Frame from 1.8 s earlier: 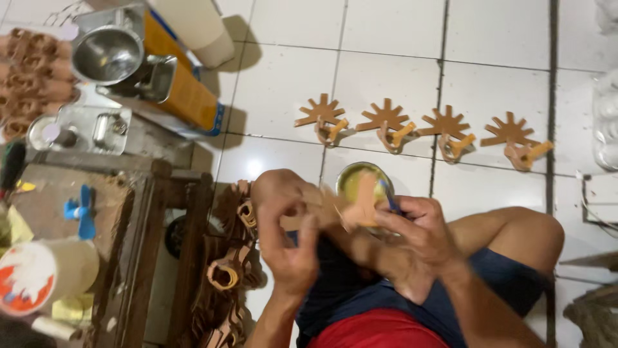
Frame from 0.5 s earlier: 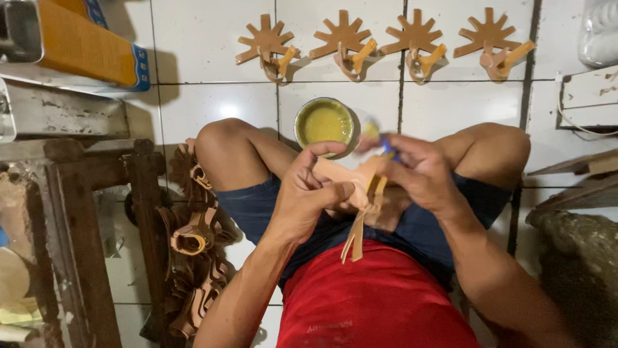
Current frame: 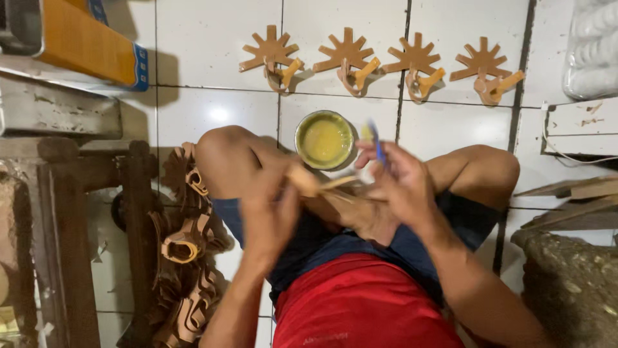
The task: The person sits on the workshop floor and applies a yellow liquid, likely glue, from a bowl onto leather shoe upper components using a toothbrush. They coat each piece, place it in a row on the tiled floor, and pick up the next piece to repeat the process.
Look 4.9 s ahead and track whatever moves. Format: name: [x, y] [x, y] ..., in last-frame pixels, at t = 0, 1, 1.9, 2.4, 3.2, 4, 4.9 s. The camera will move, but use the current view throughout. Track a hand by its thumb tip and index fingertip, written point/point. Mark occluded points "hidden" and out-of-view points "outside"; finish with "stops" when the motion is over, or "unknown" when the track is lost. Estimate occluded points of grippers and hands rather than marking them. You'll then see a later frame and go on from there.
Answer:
blue toothbrush: [380, 155] [424, 164] [423, 155] [415, 159] [440, 134] [413, 168] [420, 160]
tan leather sandal upper: [328, 189] [385, 196] [385, 190] [356, 205] [360, 195] [365, 206] [362, 199]
left hand: [291, 183]/[292, 158] [374, 176]/[375, 156] [367, 174]/[357, 146] [362, 164]/[368, 151] [363, 187]/[362, 167] [360, 198]/[373, 176] [359, 190]/[372, 172]
right hand: [365, 164]/[358, 154] [424, 178]/[414, 169] [402, 165]/[406, 161] [427, 171]/[420, 152] [449, 148]/[442, 138] [428, 178]/[422, 160] [431, 172]/[428, 157]

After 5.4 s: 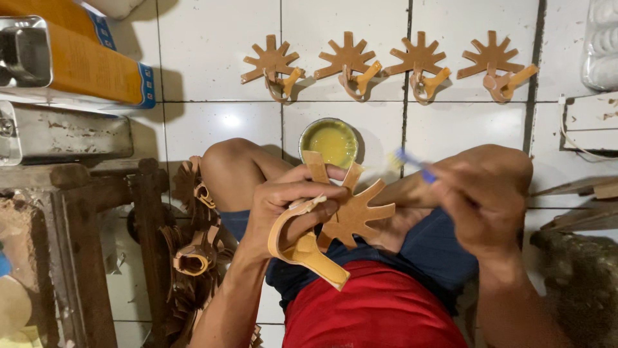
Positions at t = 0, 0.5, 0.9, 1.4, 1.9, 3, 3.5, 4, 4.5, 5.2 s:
blue toothbrush: [425, 173] [448, 148] [409, 189] [410, 182] [412, 174] [411, 149] [392, 188] [395, 186] [407, 186] [454, 162]
tan leather sandal upper: [333, 220] [319, 217] [339, 225] [333, 223] [350, 214] [306, 216] [325, 221] [331, 226] [325, 207] [312, 200]
left hand: [329, 210]/[340, 193] [316, 205]/[327, 195] [345, 214]/[353, 200] [334, 215]/[345, 202] [346, 216]/[349, 194] [317, 218]/[321, 212] [340, 229]/[348, 191] [343, 231]/[353, 197] [335, 201]/[332, 169] [314, 192]/[318, 165]
right hand: [441, 181]/[433, 173] [462, 169]/[457, 152] [390, 205]/[386, 190] [423, 192]/[408, 187] [393, 188]/[390, 187] [418, 157]/[411, 149] [407, 198]/[399, 182] [409, 196]/[401, 182] [419, 194]/[416, 179] [466, 181]/[459, 169]

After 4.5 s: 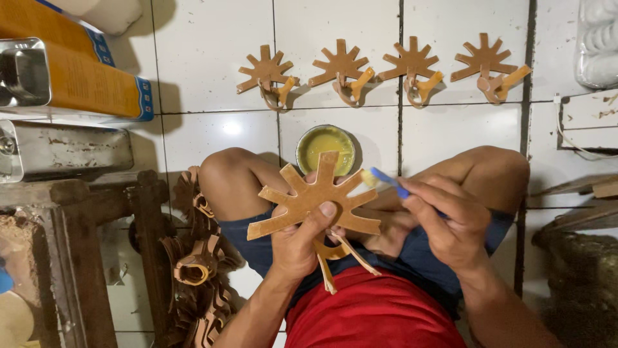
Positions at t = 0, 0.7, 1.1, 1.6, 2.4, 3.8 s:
blue toothbrush: [400, 189] [445, 164] [398, 181] [395, 176] [390, 193] [384, 186]
tan leather sandal upper: [319, 213] [304, 207] [304, 203] [309, 205] [293, 192] [267, 192]
left hand: [328, 206]/[326, 175] [306, 198]/[311, 172] [307, 195]/[315, 170] [307, 198]/[320, 173] [296, 184]/[325, 198] [315, 199]/[305, 192]
right hand: [412, 197]/[408, 182] [458, 183]/[450, 171] [410, 193]/[408, 174] [412, 187]/[401, 176] [404, 199]/[399, 185] [397, 193]/[391, 177]

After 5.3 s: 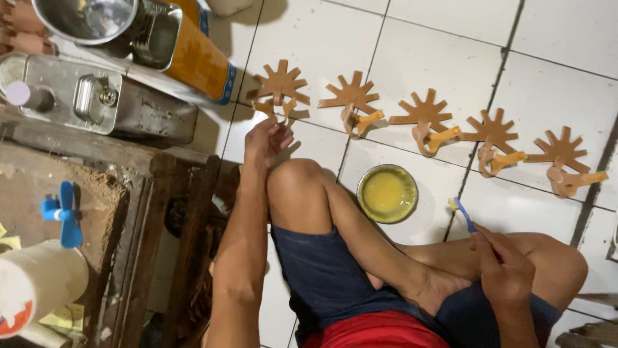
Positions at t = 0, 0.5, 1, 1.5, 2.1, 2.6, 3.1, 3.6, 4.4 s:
blue toothbrush: [468, 221] [424, 214] [425, 213] [428, 216] [427, 216] [435, 231] [375, 256] [363, 239] [408, 250]
tan leather sandal upper: [237, 272] [237, 272] [237, 272] [237, 272] [235, 265] [295, 265] [347, 251] [344, 282] [389, 277]
left hand: [278, 106]/[286, 110] [255, 127]/[249, 119] [234, 202]/[226, 187] [212, 237]/[209, 222] [213, 266]/[215, 249] [281, 263]/[275, 251] [333, 251]/[331, 239] [337, 253]/[340, 239] [370, 258]/[374, 238]
right hand: [477, 236]/[479, 224] [434, 228]/[431, 215] [433, 226]/[430, 214] [437, 228]/[431, 220] [436, 228]/[429, 221] [416, 239]/[410, 232] [361, 274]/[368, 243] [370, 266]/[360, 226] [394, 276]/[400, 267]

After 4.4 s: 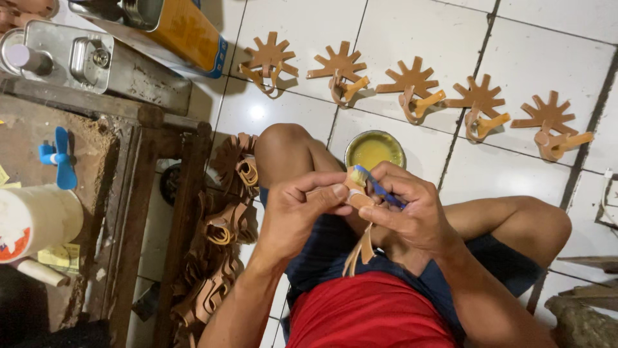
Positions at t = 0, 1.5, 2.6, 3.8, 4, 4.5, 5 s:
blue toothbrush: [379, 189] [438, 173] [411, 174] [453, 179] [487, 171] [449, 202] [461, 205]
tan leather sandal upper: [359, 213] [372, 196] [339, 204] [390, 235] [403, 202] [397, 228] [389, 232]
left hand: [341, 195]/[347, 180] [352, 199]/[362, 196] [320, 184]/[325, 165] [401, 205]/[405, 185] [391, 217]/[393, 198] [384, 224]/[402, 203] [378, 225]/[402, 207]
right hand: [365, 214]/[371, 207] [411, 179]/[414, 177] [426, 186]/[420, 174] [466, 196]/[460, 178] [495, 190]/[489, 170] [459, 214]/[456, 193] [469, 211]/[464, 197]

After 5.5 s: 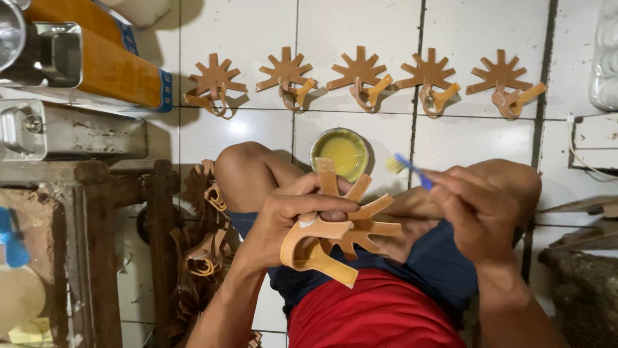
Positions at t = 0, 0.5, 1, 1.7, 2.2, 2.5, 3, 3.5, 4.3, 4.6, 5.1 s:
blue toothbrush: [421, 177] [410, 193] [416, 196] [420, 184] [381, 173] [364, 175] [358, 161] [420, 182] [418, 187] [406, 180] [399, 170]
tan leather sandal upper: [338, 227] [339, 228] [335, 220] [346, 219] [344, 234] [324, 226] [293, 210] [331, 216] [326, 215] [324, 213] [330, 220]
left hand: [343, 241]/[352, 205] [344, 240]/[353, 203] [331, 216]/[348, 204] [343, 216]/[355, 207] [327, 241]/[341, 220] [315, 228]/[329, 227] [300, 205]/[302, 198] [344, 220]/[350, 189] [339, 216]/[346, 193] [336, 216]/[348, 182] [340, 220]/[352, 187]
right hand: [439, 181]/[425, 172] [427, 195]/[414, 188] [434, 203]/[425, 189] [403, 197]/[400, 192] [362, 189]/[363, 188] [351, 189]/[348, 187] [363, 168]/[360, 162] [436, 193]/[429, 177] [439, 197]/[431, 183] [421, 191]/[410, 177] [419, 184]/[409, 171]

